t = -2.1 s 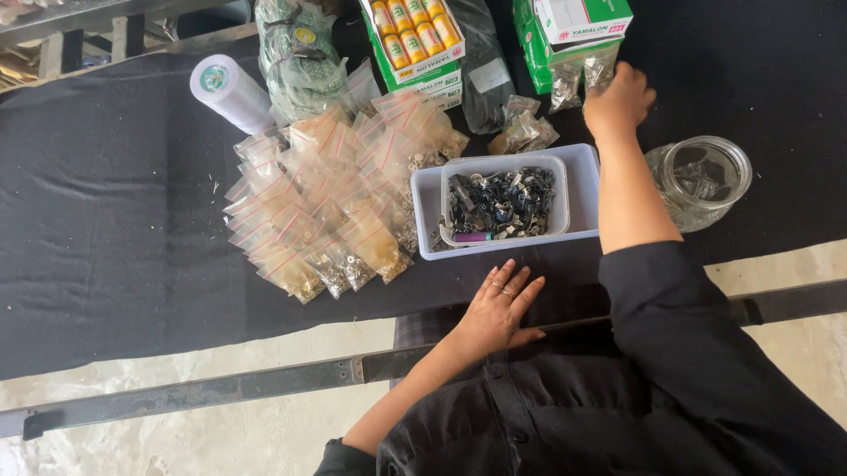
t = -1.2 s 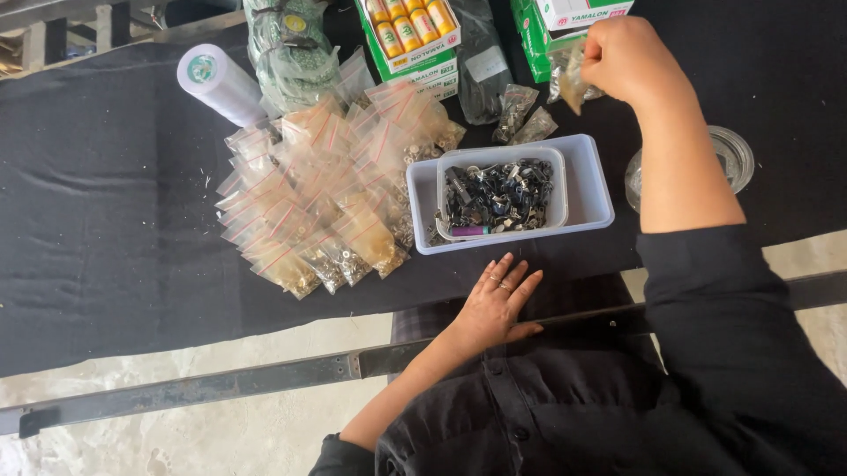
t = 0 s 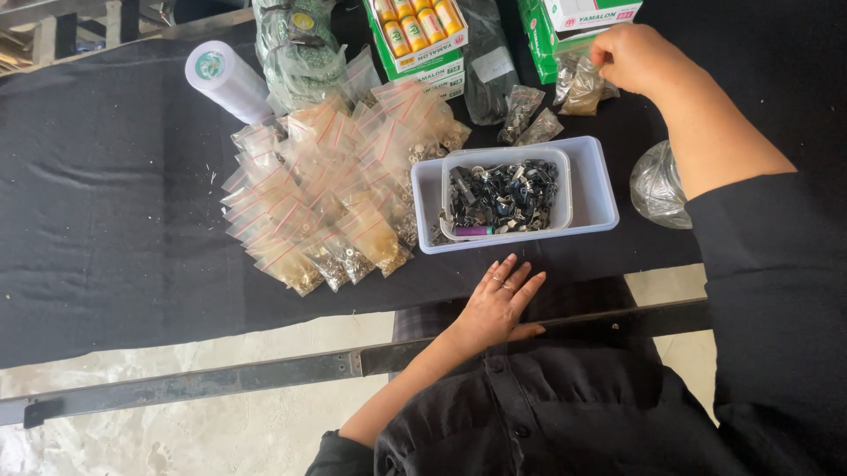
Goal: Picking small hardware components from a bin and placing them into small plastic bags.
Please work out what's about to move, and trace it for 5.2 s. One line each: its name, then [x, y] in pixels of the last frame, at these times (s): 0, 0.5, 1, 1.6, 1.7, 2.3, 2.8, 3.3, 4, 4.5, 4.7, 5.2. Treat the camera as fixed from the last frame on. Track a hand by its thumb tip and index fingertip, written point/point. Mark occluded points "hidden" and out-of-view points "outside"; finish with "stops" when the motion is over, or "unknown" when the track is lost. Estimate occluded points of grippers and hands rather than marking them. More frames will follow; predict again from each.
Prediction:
small zip bag of silver metal clips: [540, 128] [540, 128] [537, 130] [532, 99] [522, 130] [498, 195] [497, 206] [497, 202] [497, 203] [495, 206] [499, 206] [512, 214]
left hand: [544, 328]/[541, 275] [545, 327]/[542, 275] [544, 328]/[542, 276] [530, 271]/[515, 228] [525, 225]/[491, 176] [506, 210]/[498, 175] [510, 215]/[503, 183] [508, 213]/[497, 185] [512, 217]/[499, 187] [523, 223]/[508, 191] [520, 214]/[519, 189] [511, 215]/[518, 201]
right hand: [607, 69]/[596, 68] [606, 68]/[601, 45] [534, 118]/[564, 112] [556, 97]/[557, 96] [540, 123]/[549, 120] [523, 182]/[513, 179] [512, 207]/[498, 202] [535, 197]/[509, 194] [526, 204]/[514, 195] [505, 207]/[509, 192] [510, 204]/[514, 195] [560, 93]/[546, 93]

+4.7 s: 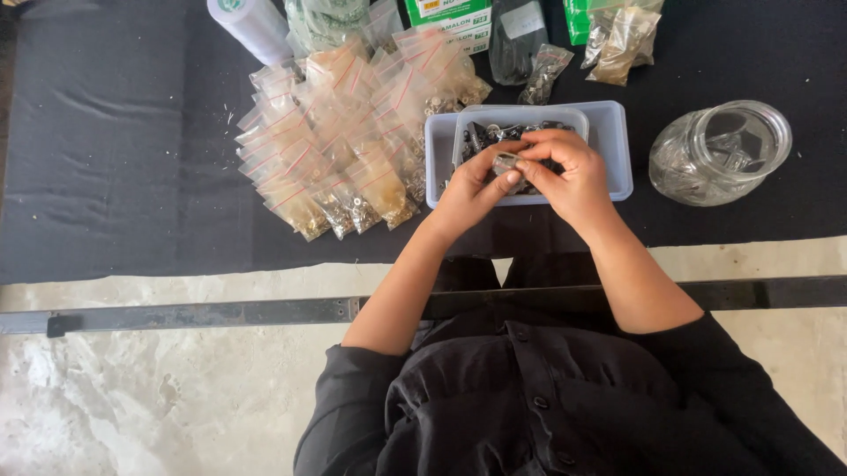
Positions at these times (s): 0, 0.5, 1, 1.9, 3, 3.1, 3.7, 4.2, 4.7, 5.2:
small zip bag of silver metal clips: [506, 164] [518, 173] [517, 172] [492, 162] [508, 186] stops
small zip bag of dark grey metal parts: [544, 74] [544, 74] [541, 83] [548, 107] [504, 148] stops
left hand: [527, 174]/[528, 149] [517, 174]/[527, 162] [519, 178]/[523, 148] [512, 175]/[510, 151] [521, 197]/[524, 170] [521, 198]/[522, 171] [516, 195]/[515, 167] stops
right hand: [518, 164]/[523, 156] [584, 51]/[569, 51] [569, 69]/[564, 74] [564, 107]/[573, 107] [527, 155]/[516, 138] [525, 158]/[515, 136] [525, 152]/[504, 135] [522, 159]/[507, 145] [531, 148]/[516, 134] [545, 131]/[533, 118]

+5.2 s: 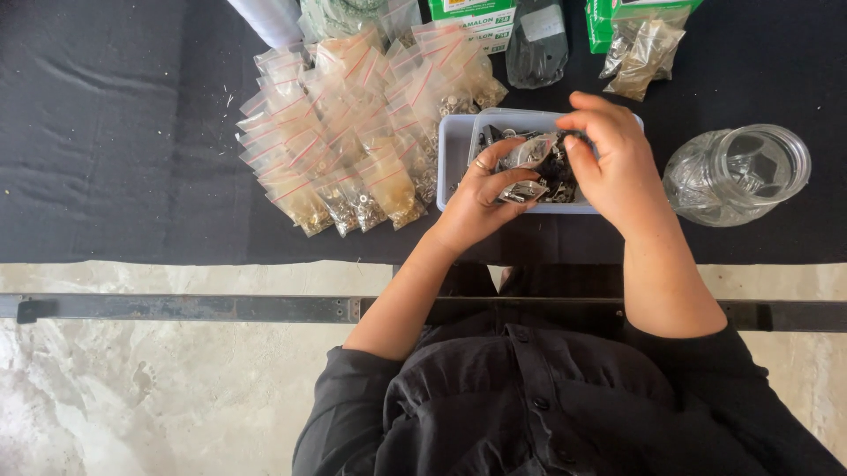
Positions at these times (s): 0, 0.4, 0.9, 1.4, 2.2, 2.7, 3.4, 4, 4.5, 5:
small zip bag of dark grey metal parts: [532, 151] [528, 153] [534, 154] [534, 156] [546, 148] [690, 70] [675, 76] stops
right hand: [571, 139]/[561, 125] [547, 156]/[550, 154] [551, 147]/[547, 131] [553, 146]/[556, 142] [557, 140]/[558, 143] [713, 48]/[701, 52] [695, 54]/[687, 25] [546, 208]/[533, 182] [529, 198]/[522, 176] [537, 197]/[526, 180]

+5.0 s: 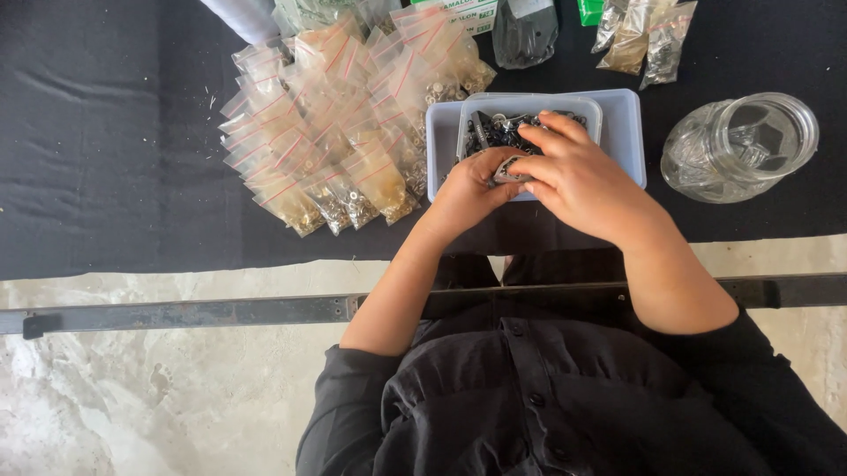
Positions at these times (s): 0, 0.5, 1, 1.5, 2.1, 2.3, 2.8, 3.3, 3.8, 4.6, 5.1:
small zip bag of silver metal clips: [510, 171] [506, 168] [482, 144] [484, 149] stops
left hand: [530, 189]/[523, 159] [523, 182]/[520, 152] [503, 149]/[495, 121] [503, 156]/[492, 129] stops
right hand: [529, 187]/[517, 170] [532, 167]/[518, 160] [573, 160]/[560, 167] [575, 150]/[537, 143] [589, 163]/[582, 177] [573, 152]/[573, 172] [581, 154]/[578, 154] [601, 94]/[594, 110] [603, 175]/[593, 192] [567, 142]/[549, 138] [549, 170]/[561, 168]

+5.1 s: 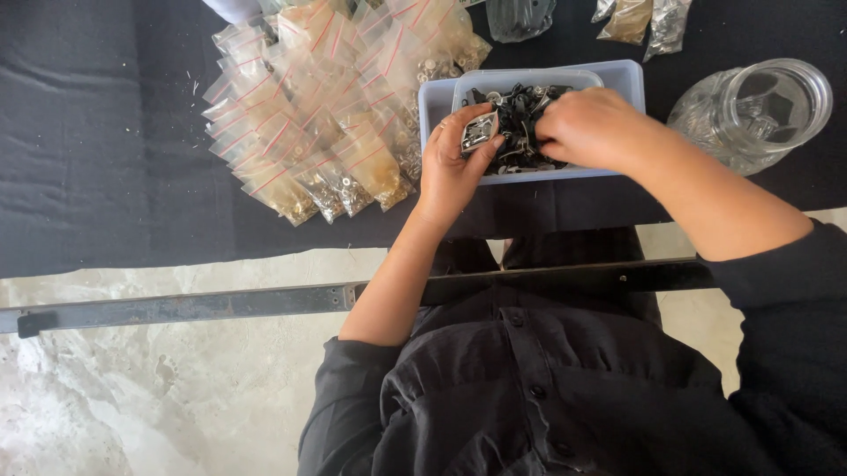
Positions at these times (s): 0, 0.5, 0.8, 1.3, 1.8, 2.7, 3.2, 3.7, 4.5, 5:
small zip bag of silver metal clips: [479, 131] [481, 130] [478, 132] [481, 132] [481, 131] [482, 132] [485, 130] [492, 115] [477, 113] [495, 130]
small flat silver metal clip: hidden hidden hidden hidden hidden [555, 146] [555, 119] [563, 105] [566, 117] hidden
left hand: [497, 138]/[485, 109] [499, 139]/[487, 110] [496, 139]/[484, 110] [498, 140]/[486, 110] [498, 140]/[486, 111] [500, 142]/[487, 112] [504, 144]/[492, 111] [514, 127]/[511, 102] [507, 140]/[493, 85] [515, 149]/[517, 101]
right hand: [545, 149]/[557, 147] [577, 87]/[576, 101] [583, 162]/[561, 163] [588, 146]/[571, 156] [575, 133]/[571, 147] [552, 154]/[558, 156] [569, 119]/[564, 122] [581, 111]/[574, 109] [590, 90]/[566, 86] [527, 129]/[508, 110]

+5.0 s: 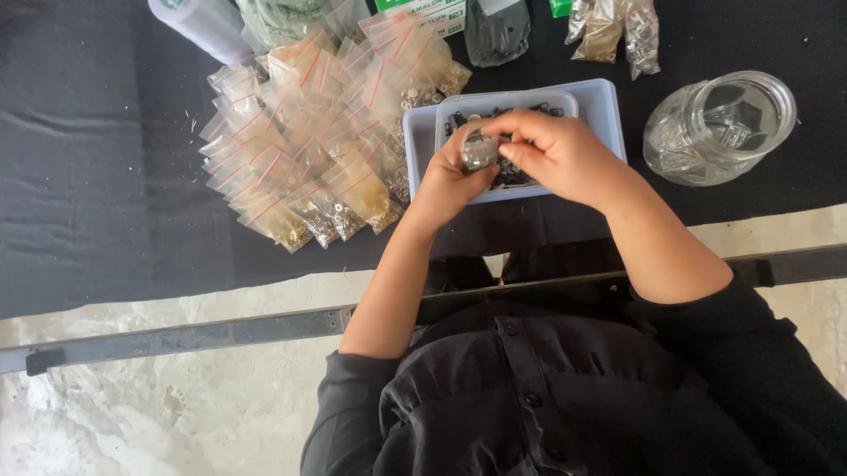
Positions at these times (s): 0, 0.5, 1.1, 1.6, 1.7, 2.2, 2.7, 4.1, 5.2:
small zip bag of silver metal clips: [479, 149] [501, 137] [632, 50] [614, 25] [612, 26] [612, 32] stops
small zip bag of dark grey metal parts: [642, 38] [642, 38] [642, 38] [642, 38] [642, 38] [642, 38] [661, 37] [497, 149] [468, 161]
left hand: [500, 166]/[498, 122] [506, 170]/[488, 108] [497, 164]/[498, 124] [498, 165]/[502, 130] [498, 163]/[502, 129] [498, 163]/[502, 130] [497, 163]/[503, 129] [517, 163]/[502, 108] [515, 168]/[505, 123]
right hand: [507, 148]/[488, 132] [517, 143]/[520, 132] [645, 31]/[645, 39] [632, 16]/[635, 27] [631, 21]/[630, 23] outside [664, 3]/[657, 9] [523, 162]/[504, 139] [504, 166]/[513, 169]

